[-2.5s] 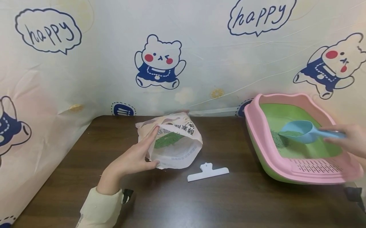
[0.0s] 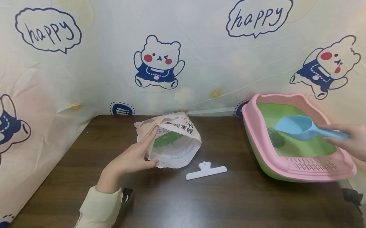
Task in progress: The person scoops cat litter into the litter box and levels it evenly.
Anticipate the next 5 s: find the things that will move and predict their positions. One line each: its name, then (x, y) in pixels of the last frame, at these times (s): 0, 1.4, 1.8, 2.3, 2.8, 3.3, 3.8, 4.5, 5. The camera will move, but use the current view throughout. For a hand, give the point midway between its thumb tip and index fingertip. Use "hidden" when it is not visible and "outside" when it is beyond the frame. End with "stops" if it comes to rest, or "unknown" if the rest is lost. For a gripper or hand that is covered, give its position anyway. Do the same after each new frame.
blue plastic scoop: (305, 129) (283, 119) (263, 125) (242, 134) (223, 146) (205, 150) (196, 151) (188, 149) (183, 148)
right hand: (317, 132) (297, 130) (278, 134) (256, 142) (237, 149) (217, 153) (203, 154) (193, 152) (186, 152)

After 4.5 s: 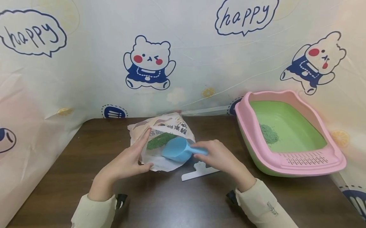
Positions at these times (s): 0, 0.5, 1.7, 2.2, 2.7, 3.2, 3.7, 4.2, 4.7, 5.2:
blue plastic scoop: (181, 150) (176, 149) (164, 145) (162, 144) (161, 144) (162, 145) (164, 145) (169, 146) (174, 148) (179, 149)
right hand: (187, 153) (180, 152) (167, 148) (163, 147) (161, 145) (163, 147) (167, 148) (175, 150) (184, 152) (192, 154)

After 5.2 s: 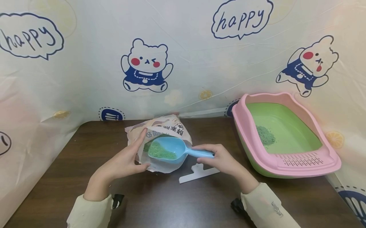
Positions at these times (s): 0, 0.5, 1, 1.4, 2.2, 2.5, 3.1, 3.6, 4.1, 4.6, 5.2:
blue plastic scoop: (176, 151) (182, 151) (191, 151) (199, 147) (231, 131) (244, 125) (272, 111) (284, 113) (290, 120) (287, 123) (287, 128)
left hand: (143, 146) (143, 147) (143, 148) (143, 148) (143, 148) (143, 150) (140, 152) stops
right hand: (189, 155) (196, 155) (206, 154) (216, 150) (249, 140) (263, 134) (287, 122) (298, 124) (300, 127) (296, 129) (296, 130)

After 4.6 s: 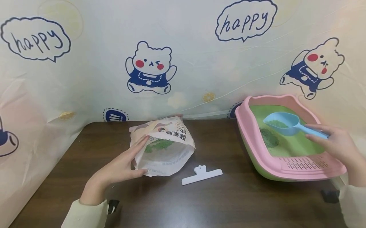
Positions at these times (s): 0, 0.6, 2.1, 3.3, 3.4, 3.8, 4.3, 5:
blue plastic scoop: (292, 125) (291, 130) (308, 134) (258, 114) (247, 116) (221, 125) (216, 133) (215, 137)
left hand: (143, 154) (144, 154) (140, 157) (130, 173) (130, 173) (128, 173) (129, 154) (131, 164)
right hand: (301, 132) (301, 132) (318, 135) (270, 124) (258, 125) (227, 132) (220, 138) (220, 145)

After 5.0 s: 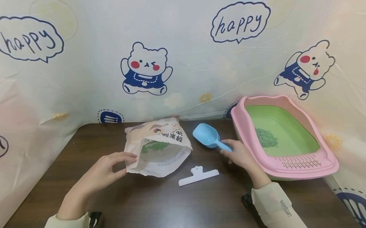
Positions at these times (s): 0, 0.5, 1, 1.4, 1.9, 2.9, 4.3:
pink cat litter bag: (158, 146) (158, 145) (158, 145) (159, 145) (158, 145) (156, 145) (154, 140)
left hand: (126, 166) (126, 167) (125, 167) (126, 165) (125, 165) (116, 168) (109, 159)
right hand: (216, 146) (220, 147) (214, 143) (198, 144) (187, 145) (189, 145) (189, 141)

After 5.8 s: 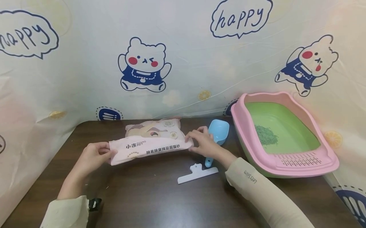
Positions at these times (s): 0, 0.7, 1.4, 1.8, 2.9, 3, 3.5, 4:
left hand: (110, 152) (146, 141) (171, 149) (169, 149) (157, 144) (154, 144) (146, 144) (136, 148)
right hand: (182, 146) (183, 145) (183, 144) (182, 145) (183, 142) (183, 141) (183, 136) (183, 135)

